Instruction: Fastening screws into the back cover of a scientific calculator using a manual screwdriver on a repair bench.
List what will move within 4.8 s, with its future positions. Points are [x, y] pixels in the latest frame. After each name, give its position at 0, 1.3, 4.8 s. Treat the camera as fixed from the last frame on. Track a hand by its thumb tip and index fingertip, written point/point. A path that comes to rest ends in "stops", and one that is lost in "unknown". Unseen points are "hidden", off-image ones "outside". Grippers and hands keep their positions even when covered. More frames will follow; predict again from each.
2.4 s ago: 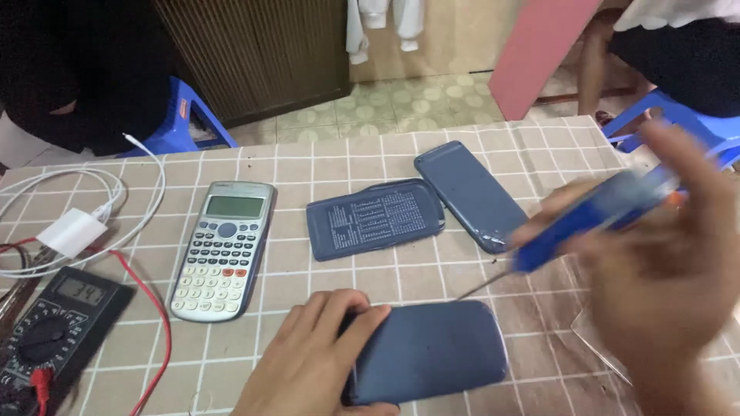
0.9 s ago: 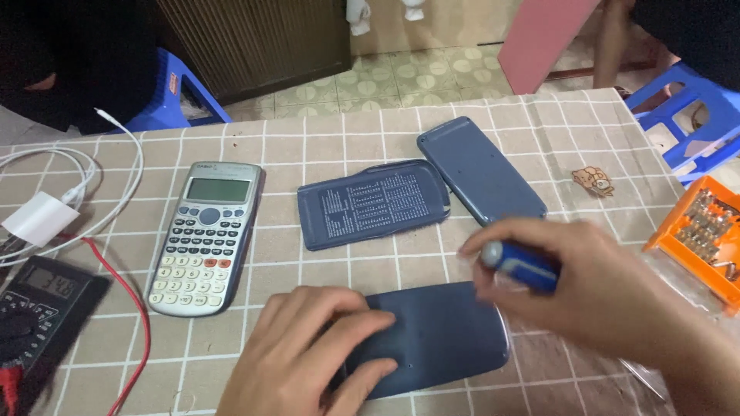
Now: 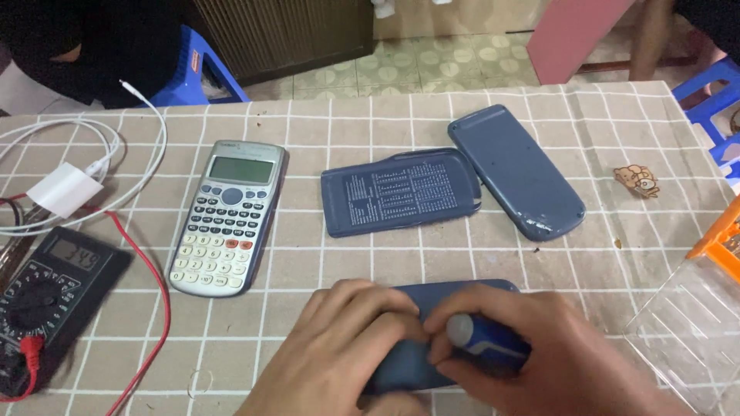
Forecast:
blue and gray screwdriver: [486, 342] [465, 349] [537, 382]
left hand: [425, 396]/[419, 340] [409, 413]/[409, 302] [401, 399]/[408, 294]
right hand: [451, 360]/[431, 337] [442, 366]/[410, 327] outside

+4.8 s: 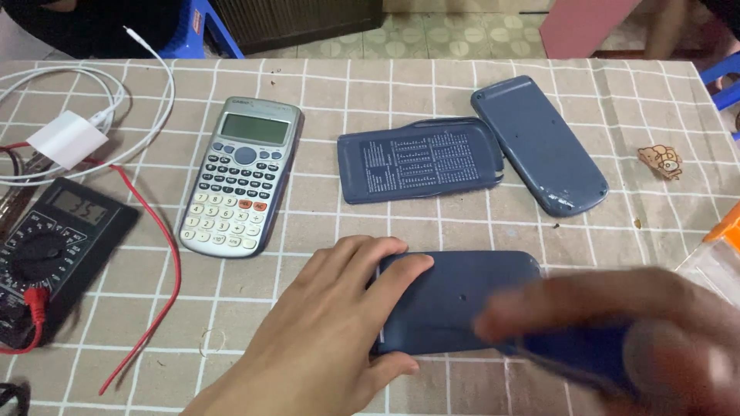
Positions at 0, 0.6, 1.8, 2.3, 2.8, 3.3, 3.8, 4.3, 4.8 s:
blue and gray screwdriver: [567, 352] [529, 379] hidden [579, 319] [577, 347] [564, 348] [566, 362] [573, 344] [550, 377]
right hand: outside/[527, 396] [580, 400]/[519, 377] unknown

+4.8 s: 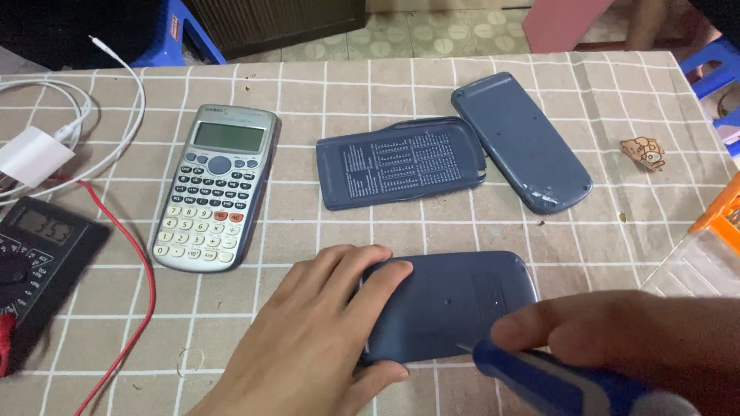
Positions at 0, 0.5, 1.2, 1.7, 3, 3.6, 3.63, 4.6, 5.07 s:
blue and gray screwdriver: [543, 380] [570, 355] [555, 365] [551, 346] [536, 333] [572, 281] [582, 264] [566, 206] [563, 254]
dark blue calculator with back cover: [445, 306] [445, 305] [447, 306] [445, 307] [443, 307] [444, 308] [444, 307] [475, 331] [464, 332]
left hand: [400, 372]/[407, 267] [403, 373]/[405, 268] [403, 372]/[405, 268] [404, 372]/[406, 266] [403, 373]/[405, 264] [406, 370]/[405, 268] [406, 370]/[406, 268] [430, 342]/[415, 264] [423, 330]/[432, 305]
right hand: [574, 356]/[514, 327] [689, 377]/[589, 304] [666, 347]/[516, 293] [634, 327]/[544, 305] [509, 353]/[531, 285] [533, 314]/[639, 235] [543, 308]/[700, 214] [541, 221]/[523, 205] [487, 406]/[437, 344]

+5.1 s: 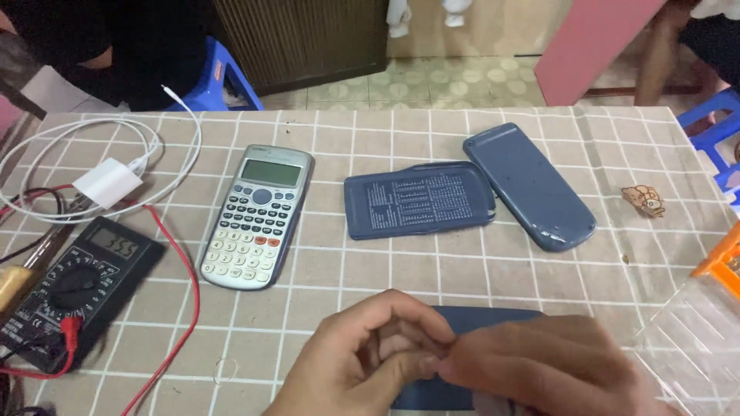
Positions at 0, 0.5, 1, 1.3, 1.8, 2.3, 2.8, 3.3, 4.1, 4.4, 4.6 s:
blue and gray screwdriver: [564, 294] [553, 375] [620, 313] [612, 341] [604, 350] [586, 341] [583, 331] [498, 284] [438, 237] stops
tiny dark screw: hidden hidden [419, 306] [417, 315] [415, 308] [404, 300] [409, 305] [399, 313] stops
left hand: [437, 356]/[446, 334] [446, 384]/[430, 331] [408, 313]/[383, 276] [404, 309]/[382, 270] [404, 306]/[382, 270] [399, 303]/[369, 272] [402, 300]/[396, 293] [382, 304]/[397, 288] [387, 302]/[395, 269] [391, 301]/[398, 263] [387, 302]/[398, 263]
right hand: outside/[450, 366] [480, 401]/[451, 378] [727, 323]/[676, 291] [725, 348]/[667, 324] [672, 341]/[617, 317] [656, 355]/[587, 317] [587, 346]/[610, 310] [449, 321]/[465, 277] [405, 289]/[417, 247] [402, 298]/[412, 251] [403, 297]/[412, 249]

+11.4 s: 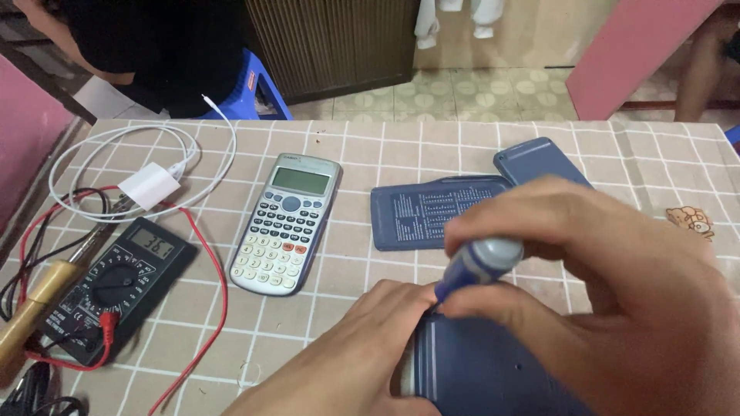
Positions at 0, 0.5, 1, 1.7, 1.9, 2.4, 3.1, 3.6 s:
blue and gray screwdriver: [469, 268] [467, 270] [464, 272] [453, 287] [426, 295] [441, 309] outside [627, 246]
dark blue calculator with back cover: [499, 370] [500, 368] [493, 370] [460, 372] [467, 372] [473, 388] [512, 358] [514, 354]
left hand: outside/[448, 299] outside/[458, 299] outside/[443, 286] [417, 356]/[447, 314] [414, 387]/[458, 277] outside/[442, 319] [442, 412]/[459, 304] [467, 411]/[459, 316]

